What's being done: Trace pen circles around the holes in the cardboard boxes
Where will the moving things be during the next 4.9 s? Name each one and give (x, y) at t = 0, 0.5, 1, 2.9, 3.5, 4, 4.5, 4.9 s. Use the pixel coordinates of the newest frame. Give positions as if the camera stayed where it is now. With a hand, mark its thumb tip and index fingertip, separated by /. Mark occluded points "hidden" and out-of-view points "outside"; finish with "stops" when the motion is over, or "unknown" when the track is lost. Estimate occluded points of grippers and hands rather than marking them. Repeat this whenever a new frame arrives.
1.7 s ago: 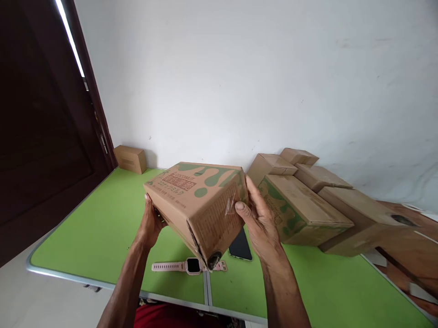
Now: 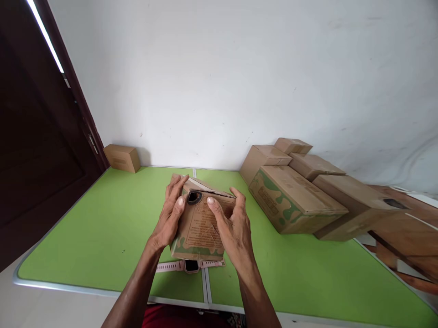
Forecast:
small coconut-print cardboard box: (201, 220) (201, 224) (204, 219) (193, 194) (195, 196) (192, 200) (194, 201) (195, 202)
black and clear pen: hidden hidden hidden hidden (273, 176) (218, 187) (215, 191) (229, 188)
left hand: (180, 195)/(188, 178) (192, 200)/(190, 181) (201, 211)/(192, 181) (187, 184)/(178, 169) (189, 189)/(179, 168) (191, 192)/(180, 169) (191, 194)/(180, 170) (193, 195)/(180, 171)
right hand: (212, 196)/(229, 186) (203, 196)/(226, 189) (205, 204)/(226, 189) unknown

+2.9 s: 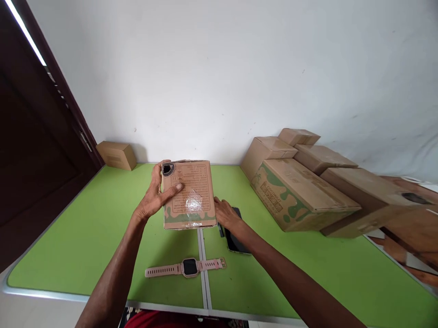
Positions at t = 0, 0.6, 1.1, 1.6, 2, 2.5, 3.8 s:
small coconut-print cardboard box: (188, 194) (190, 196) (188, 200) (189, 202) (191, 203) stops
black and clear pen: hidden (275, 172) (208, 187) (205, 193) (222, 190) (218, 188) (271, 235)
black smartphone: (236, 237) (236, 237) (236, 237) (236, 237) (236, 237) (236, 237) (233, 226)
left hand: (181, 183)/(172, 167) (184, 189)/(173, 166) (186, 192)/(174, 166) (186, 195)/(174, 167) (189, 196)/(174, 168) (191, 198)/(177, 170) (186, 192)/(174, 168)

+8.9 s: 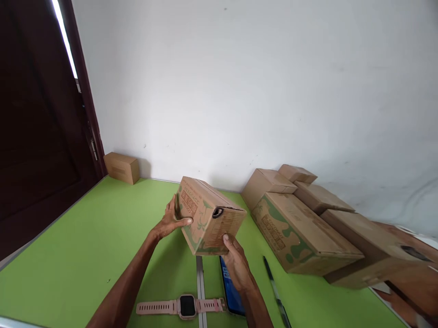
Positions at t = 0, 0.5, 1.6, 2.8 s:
small coconut-print cardboard box: (209, 217) (210, 214) (65, 203) (122, 171)
left hand: (191, 216)/(179, 194) (191, 216)/(183, 206) (69, 210)/outside (136, 182)/(102, 174)

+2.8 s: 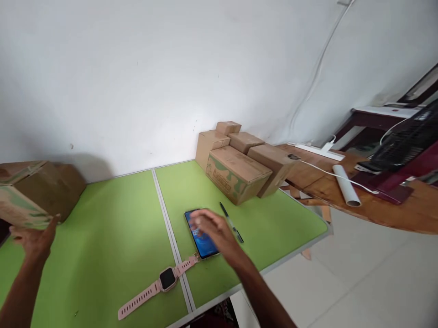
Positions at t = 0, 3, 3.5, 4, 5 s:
small coconut-print cardboard box: (36, 194) outside stops
coconut-print cardboard box marked 2422: (237, 174) (205, 211) (204, 227) (131, 237) (148, 197)
left hand: (70, 198)/(13, 210) (193, 267)/(140, 263) (175, 300)/(121, 272) (87, 302)/(75, 266) unknown

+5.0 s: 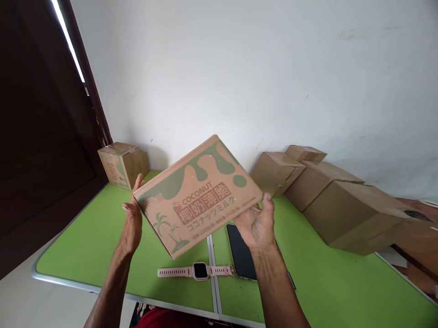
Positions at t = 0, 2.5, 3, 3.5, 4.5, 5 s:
coconut-print cardboard box marked 2422: (196, 195) (188, 181) (210, 187) (196, 186) (195, 210) (199, 210)
right hand: (266, 188)/(234, 174) (253, 191)/(232, 163) (244, 191)/(236, 178) (217, 214)/(207, 200) (190, 182)/(205, 175) (196, 183)/(213, 178)

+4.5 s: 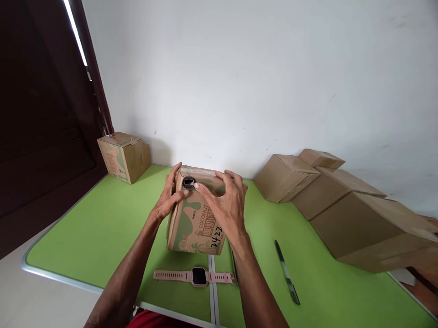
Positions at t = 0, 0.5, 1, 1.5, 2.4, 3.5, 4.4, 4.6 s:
coconut-print cardboard box marked 2422: (198, 212) (202, 213) (207, 212) (212, 214) (215, 215) (206, 210) stops
black and clear pen: (287, 272) (287, 272) (287, 272) (287, 272) (292, 262) (246, 206) (266, 201) (318, 218)
left hand: (187, 191)/(181, 164) (197, 182)/(188, 163) (206, 186)/(198, 163) (211, 183)/(199, 162) (217, 199)/(199, 160) (207, 194)/(194, 158) (204, 194)/(191, 159) (200, 193)/(188, 159)
right hand: (195, 182)/(211, 174) (202, 184)/(220, 179) (212, 184)/(226, 181) (211, 183)/(226, 180) (300, 251)/(298, 258) (216, 189)/(210, 185) (236, 185)/(231, 184) (279, 191)/(273, 184)

